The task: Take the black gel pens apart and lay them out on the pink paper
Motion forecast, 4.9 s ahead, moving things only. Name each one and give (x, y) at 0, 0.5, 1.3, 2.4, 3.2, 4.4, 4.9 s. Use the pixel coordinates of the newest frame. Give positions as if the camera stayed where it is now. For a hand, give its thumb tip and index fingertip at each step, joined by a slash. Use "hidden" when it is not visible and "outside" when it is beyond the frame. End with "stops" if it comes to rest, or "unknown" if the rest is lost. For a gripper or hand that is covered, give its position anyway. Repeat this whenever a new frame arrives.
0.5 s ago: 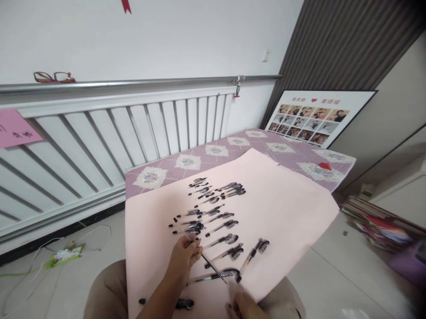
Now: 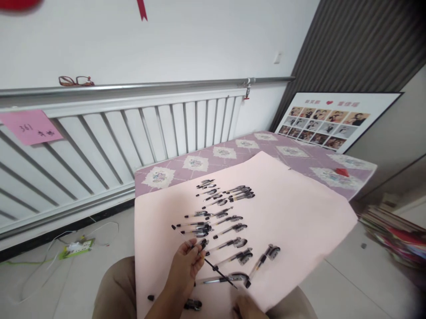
black gel pen: (189, 242) (179, 249) (174, 261) (133, 250) (137, 247) (164, 254) (162, 258)
thin black ink refill: (220, 273) (214, 275) (208, 280) (169, 252) (178, 263) hidden hidden
left hand: (199, 246)/(194, 241) (189, 251)/(185, 245) (185, 261)/(182, 255) (145, 250)/(142, 245) (154, 248)/(150, 242) (175, 253)/(179, 253) (175, 256)/(174, 253)

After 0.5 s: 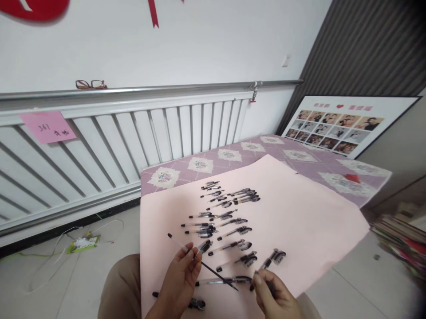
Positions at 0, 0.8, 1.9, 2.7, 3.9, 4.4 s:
black gel pen: (184, 248) (178, 259) (139, 247) (144, 244) (171, 251) (170, 255)
thin black ink refill: (218, 276) (212, 280) (174, 251) (183, 261) hidden hidden
left hand: (193, 251)/(190, 245) (189, 260)/(186, 255) (151, 248)/(148, 242) (160, 245)/(156, 240) (181, 251)/(185, 251) (181, 254)/(180, 252)
right hand: (256, 274)/(255, 279) (228, 244)/(226, 247) (177, 252)/(178, 251) (202, 269)/(201, 273) (195, 263)/(193, 269) (198, 266)/(201, 267)

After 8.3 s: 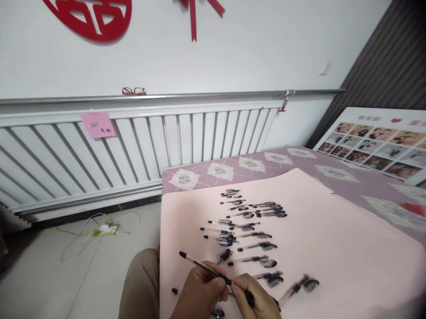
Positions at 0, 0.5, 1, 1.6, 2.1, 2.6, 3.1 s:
left hand: (227, 279)/(223, 275) (225, 275)/(220, 271) (227, 274)/(224, 270) (226, 277)/(224, 273) (227, 277)/(224, 273) (213, 258)/(212, 259) (209, 255)/(208, 254)

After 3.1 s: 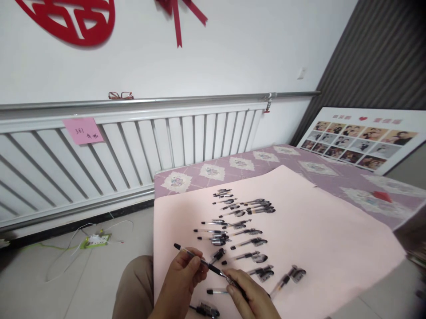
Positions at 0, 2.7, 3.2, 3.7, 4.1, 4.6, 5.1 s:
black gel pen: (202, 261) (266, 215) stops
black gel pen: (281, 284) (281, 284) (281, 284) (281, 284) (281, 284) (292, 281) (290, 278)
right hand: (227, 284)/(221, 273) (296, 226)/(291, 224) (316, 282)/(298, 267) (300, 280)/(283, 266) (322, 292)/(307, 283) (311, 285)/(309, 290) (308, 286)/(302, 287)

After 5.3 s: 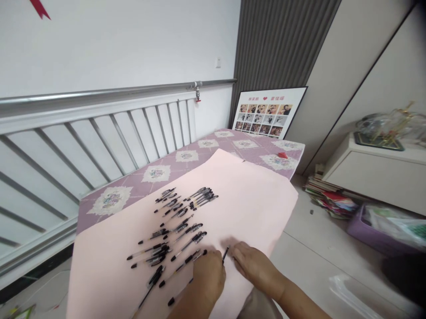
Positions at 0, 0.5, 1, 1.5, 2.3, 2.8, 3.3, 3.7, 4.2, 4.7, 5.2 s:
black gel pen: (225, 255) (225, 254) (226, 259) (208, 289) outside outside outside (152, 314) (150, 315) (150, 318) (152, 318)
clear and black pen cap: hidden hidden hidden (222, 264) hidden hidden hidden hidden hidden (172, 293) (175, 294)
left hand: (220, 265)/(219, 261) (220, 265)/(219, 261) (222, 267)/(222, 263) (209, 290)/(210, 288) outside outside/(131, 311) outside outside outside outside outside
right hand: (236, 257)/(228, 256) (234, 246)/(225, 243) (234, 253)/(231, 258) (209, 273)/(209, 270) outside outside (133, 315)/outside (137, 303)/(143, 296) (137, 302)/(145, 294) (133, 308)/(145, 311) (138, 307)/(153, 313)

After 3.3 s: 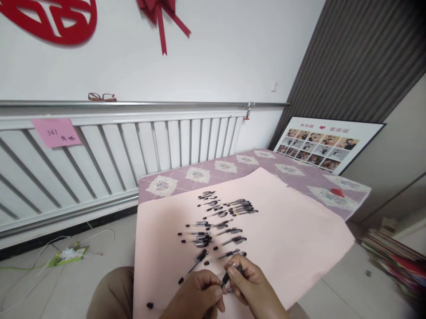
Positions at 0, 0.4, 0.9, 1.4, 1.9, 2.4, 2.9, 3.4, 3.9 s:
black gel pen: (223, 283) (221, 277) (220, 276) (220, 278) (222, 279) (222, 278) (218, 254) (197, 257) (195, 258)
clear and black pen cap: hidden hidden hidden (241, 267) (242, 269) (240, 271) (238, 274) (236, 277) (224, 279)
left hand: (224, 287)/(222, 292) (220, 288)/(214, 282) (217, 287)/(213, 282) (222, 289)/(214, 284) (221, 293)/(215, 287) (218, 290)/(215, 285) (200, 264)/(189, 240) (205, 255)/(205, 257) (204, 257)/(203, 258)
right hand: (228, 263)/(229, 274) (229, 258)/(224, 258) (231, 256)/(226, 258) (227, 260)/(227, 268) (230, 261)/(232, 272) (229, 263)/(229, 266) (242, 255)/(238, 258) (230, 267)/(230, 256) (224, 278)/(219, 262)

